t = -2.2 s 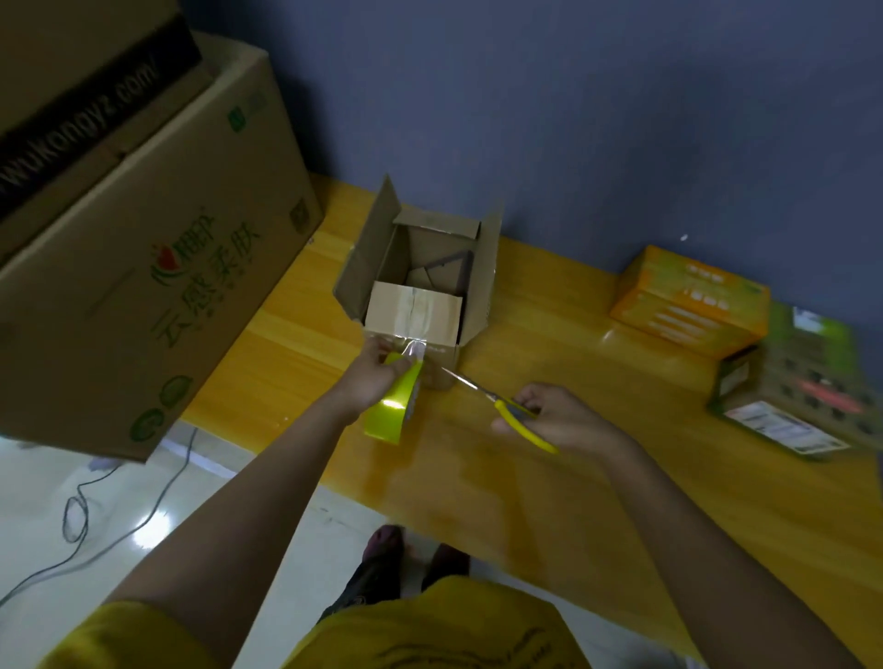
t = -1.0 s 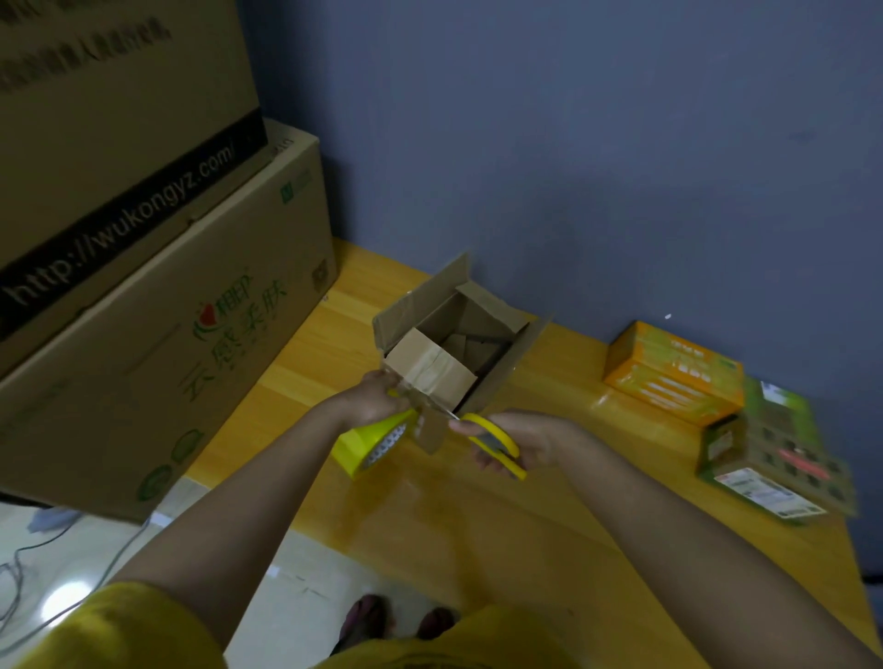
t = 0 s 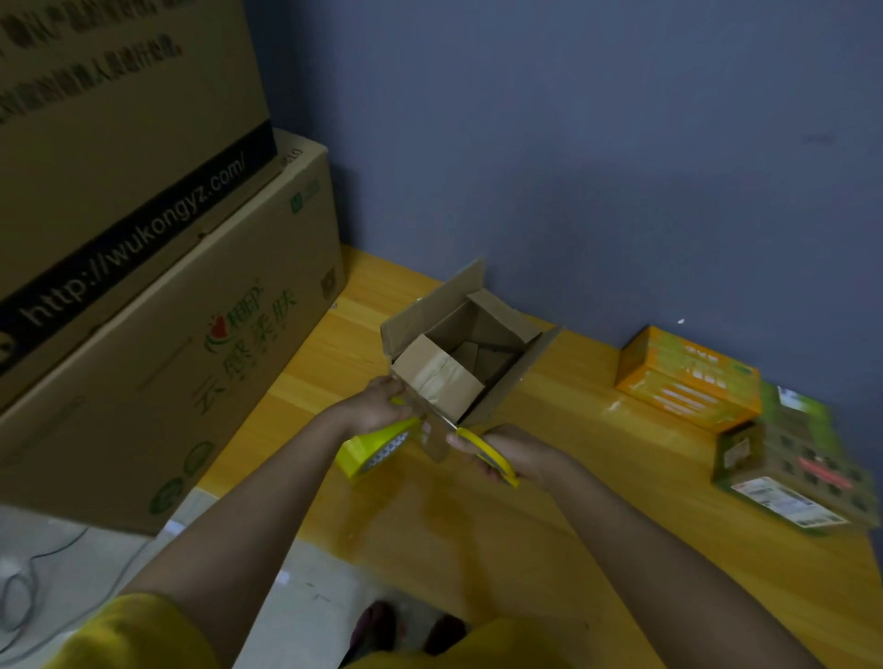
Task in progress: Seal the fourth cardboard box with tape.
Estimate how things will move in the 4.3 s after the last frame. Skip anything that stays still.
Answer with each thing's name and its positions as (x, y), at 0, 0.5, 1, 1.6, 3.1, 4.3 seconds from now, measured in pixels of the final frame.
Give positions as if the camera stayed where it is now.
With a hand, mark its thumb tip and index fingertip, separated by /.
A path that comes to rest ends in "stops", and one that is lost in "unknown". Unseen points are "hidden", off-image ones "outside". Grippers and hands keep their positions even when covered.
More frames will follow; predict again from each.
yellow tape roll: (377, 446) (376, 441) (377, 441) (375, 440) (408, 509) (644, 550)
yellow-handled scissors: (472, 446) (467, 437) (471, 435) (473, 441) (534, 488) (541, 500)
left hand: (415, 405)/(402, 376) (415, 402)/(408, 370) (416, 400)/(411, 368) (412, 402)/(405, 373) (447, 479)/(440, 454) (507, 359)/(523, 362)
right hand: (442, 434)/(463, 465) (440, 420)/(445, 445) (441, 418)/(444, 431) (443, 423)/(448, 448) (542, 508)/(545, 503) (584, 460)/(580, 455)

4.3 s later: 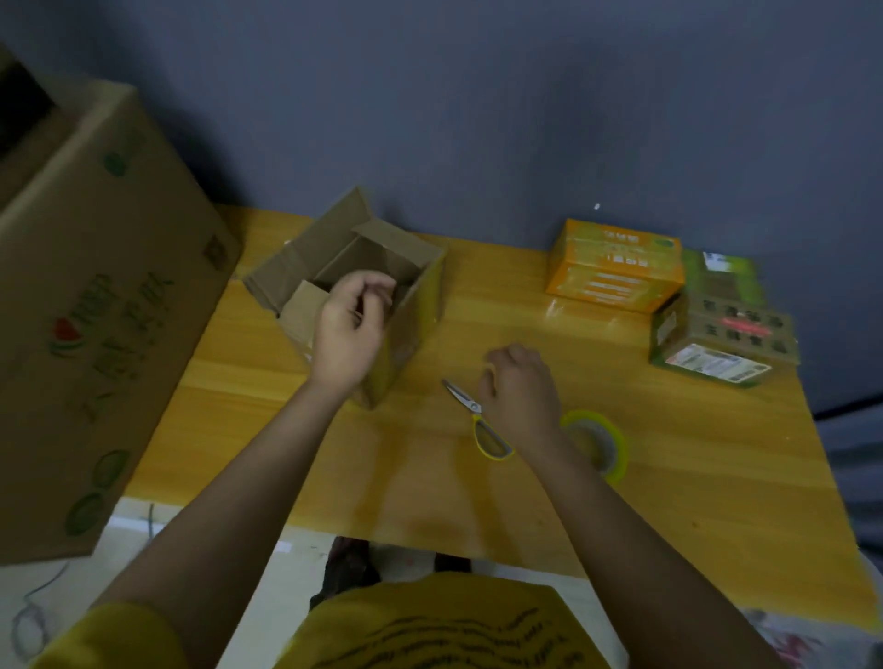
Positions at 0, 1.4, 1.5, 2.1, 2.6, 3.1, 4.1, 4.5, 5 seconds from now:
small brown cardboard box: (359, 297) (354, 298) (350, 296) (361, 295) (384, 284) (349, 307) stops
yellow tape roll: (593, 447) (593, 447) (593, 447) (593, 447) (593, 447) (593, 447) (584, 441) (544, 411) (489, 402)
left hand: (371, 285)/(392, 284) (344, 300)/(360, 310) (344, 297)/(361, 310) (343, 337)/(345, 313) (368, 252)/(347, 236) (405, 302)/(382, 311) (493, 411)/(506, 369) (512, 387)/(524, 355) (454, 380)/(476, 355)
right hand: (489, 370)/(489, 365) (338, 375)/(354, 333) (323, 345)/(345, 304) (347, 312)/(361, 311) (424, 282)/(472, 260) (449, 350)/(426, 349) (567, 465)/(569, 433) (538, 443)/(546, 419) (483, 426)/(490, 410)

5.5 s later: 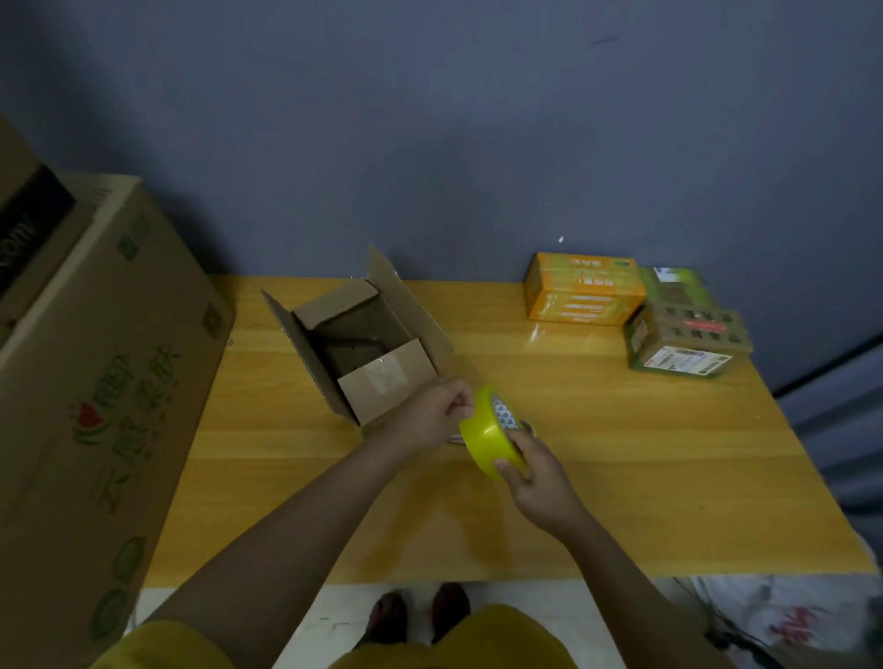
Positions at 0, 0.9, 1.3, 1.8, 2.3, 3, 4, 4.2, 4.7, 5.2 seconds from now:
yellow tape roll: (493, 432) (504, 483) (502, 476) (531, 439) (486, 442) (452, 429) (430, 435) (425, 435) stops
left hand: (470, 408)/(470, 410) (447, 399)/(445, 404) (445, 409)/(437, 411) (369, 327)/(368, 304) (394, 354)/(390, 367) (401, 356)/(403, 369) (404, 381)/(415, 351) (420, 396)/(405, 365) (405, 342)/(397, 353) (403, 340)/(397, 351)
right hand: (493, 458)/(497, 435) (479, 438)/(472, 433) (475, 429)/(477, 419) (514, 418)/(509, 414) (464, 409)/(459, 406) (445, 383)/(445, 382) (415, 374)/(428, 402) (410, 371)/(418, 402) (415, 375)/(416, 384) (412, 368)/(419, 380)

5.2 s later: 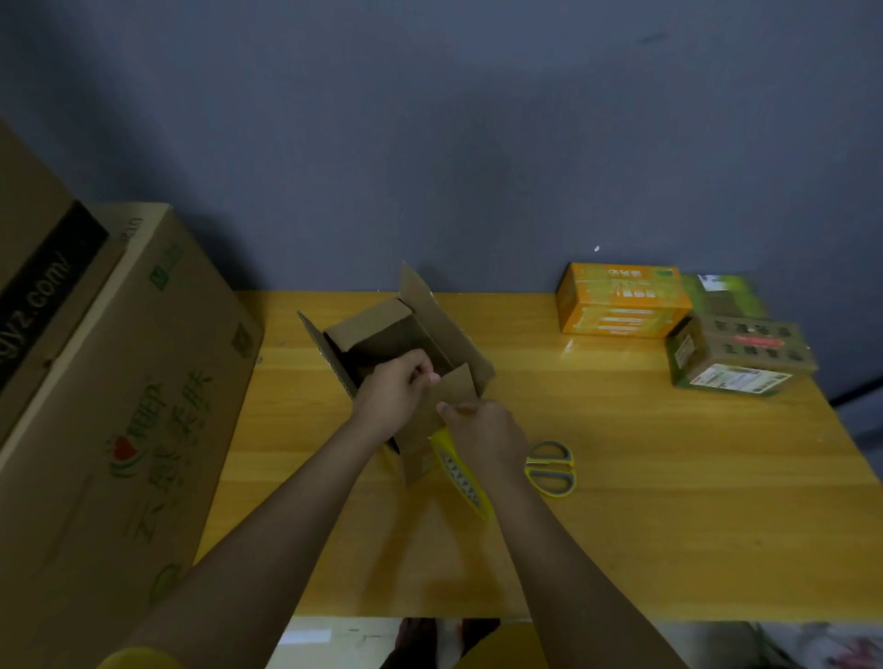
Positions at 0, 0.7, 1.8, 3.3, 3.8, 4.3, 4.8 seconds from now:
small brown cardboard box: (403, 375) (399, 376) (396, 377) (393, 380) stops
yellow tape roll: (462, 473) (460, 476) (460, 472) (477, 492) (465, 513) (454, 494) (425, 486)
yellow-handled scissors: (545, 468) (545, 468) (545, 468) (545, 468) (545, 468) (545, 468) (524, 464)
left hand: (435, 369)/(429, 381) (439, 378)/(426, 385) (421, 410)/(416, 376) (425, 387)/(420, 391) (428, 388)/(422, 390) (425, 385)/(421, 366) (427, 403)/(416, 379)
right hand: (445, 399)/(453, 409) (441, 400)/(461, 410) (432, 401)/(452, 424) (464, 459)/(473, 477) (449, 466)/(458, 472) (449, 499)/(455, 517) (536, 467)/(541, 448)

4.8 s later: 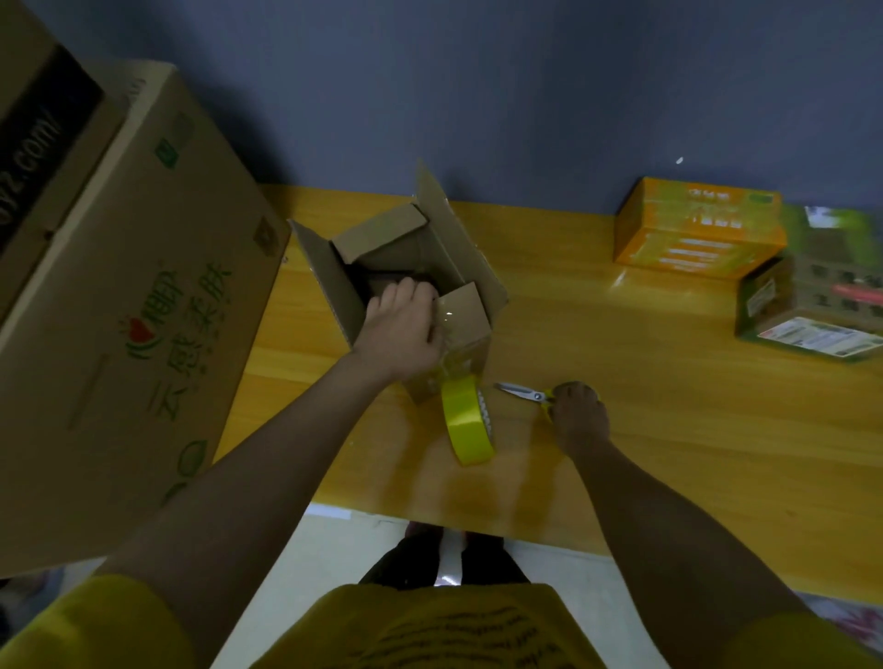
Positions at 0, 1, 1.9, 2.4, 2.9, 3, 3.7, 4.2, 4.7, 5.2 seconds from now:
small brown cardboard box: (403, 292) (420, 279) (425, 266) (435, 267) (432, 267) (434, 267) (436, 266) (432, 266) (427, 267) (417, 272)
yellow tape roll: (468, 419) (468, 419) (468, 419) (468, 419) (468, 419) (468, 419) (468, 419) (425, 401) (499, 418) (694, 450)
yellow-handled scissors: (541, 399) (549, 360) (506, 354) (499, 346) (490, 346) (490, 346) (535, 384) (554, 390) stops
left hand: (443, 321)/(434, 295) (420, 305)/(435, 290) (424, 304)/(438, 289) (425, 299)/(440, 291) (423, 296)/(436, 287) (425, 293)/(438, 283) (436, 284)/(449, 277) (435, 283)/(448, 267) (444, 341)/(437, 261) (565, 342)/(585, 316)
right hand: (557, 402)/(565, 384) (533, 365)/(551, 343) (487, 369)/(512, 354) (488, 356)/(500, 347) (487, 351)/(508, 342) (491, 342)/(514, 340) (536, 383)/(559, 380) (437, 357)/(435, 364) (505, 384)/(505, 392) (666, 434)/(671, 422)

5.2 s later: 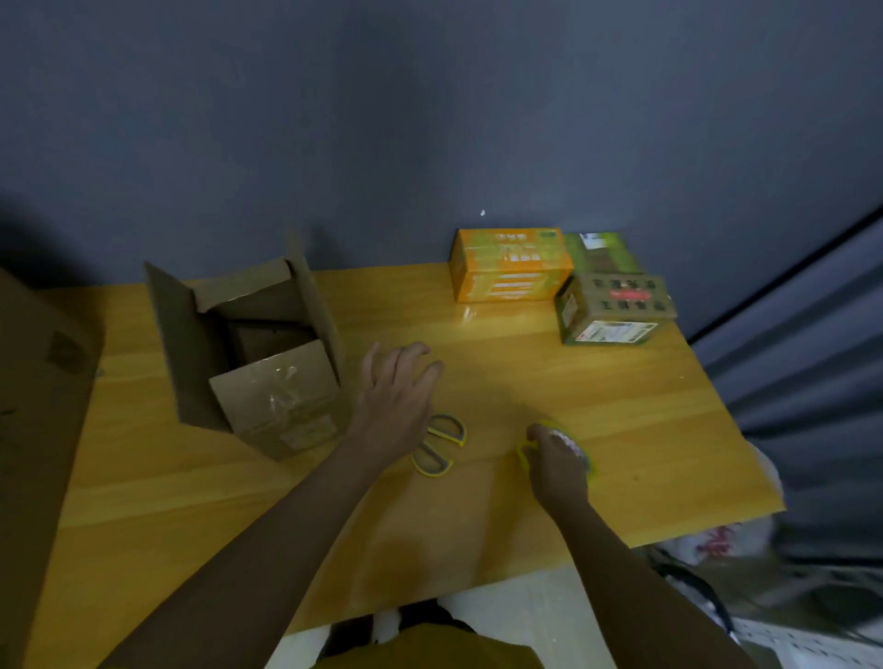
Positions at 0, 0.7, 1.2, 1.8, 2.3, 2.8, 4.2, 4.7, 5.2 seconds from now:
small brown cardboard box: (259, 356) (259, 356) (277, 355) (263, 350) (260, 354) (294, 345) (324, 400) (336, 421) (336, 421)
yellow tape roll: (555, 452) (567, 462) (547, 466) (547, 466) (547, 466) (547, 466) (523, 437) (416, 308) (331, 273)
left hand: (417, 395)/(431, 367) (420, 412)/(433, 389) (265, 365)/(262, 349) (253, 370)/(268, 373) (294, 383)/(282, 332) (301, 415)/(304, 362) (399, 384)/(343, 370) (400, 248)/(416, 262) (289, 231)/(295, 221)
right hand: (529, 447)/(531, 434) (502, 476)/(499, 416) (319, 405)/(295, 413) (314, 437)/(291, 435) (330, 360)/(329, 360) (328, 396)/(340, 343) (503, 445)/(533, 411) (420, 325)/(404, 269) (341, 298)/(300, 223)

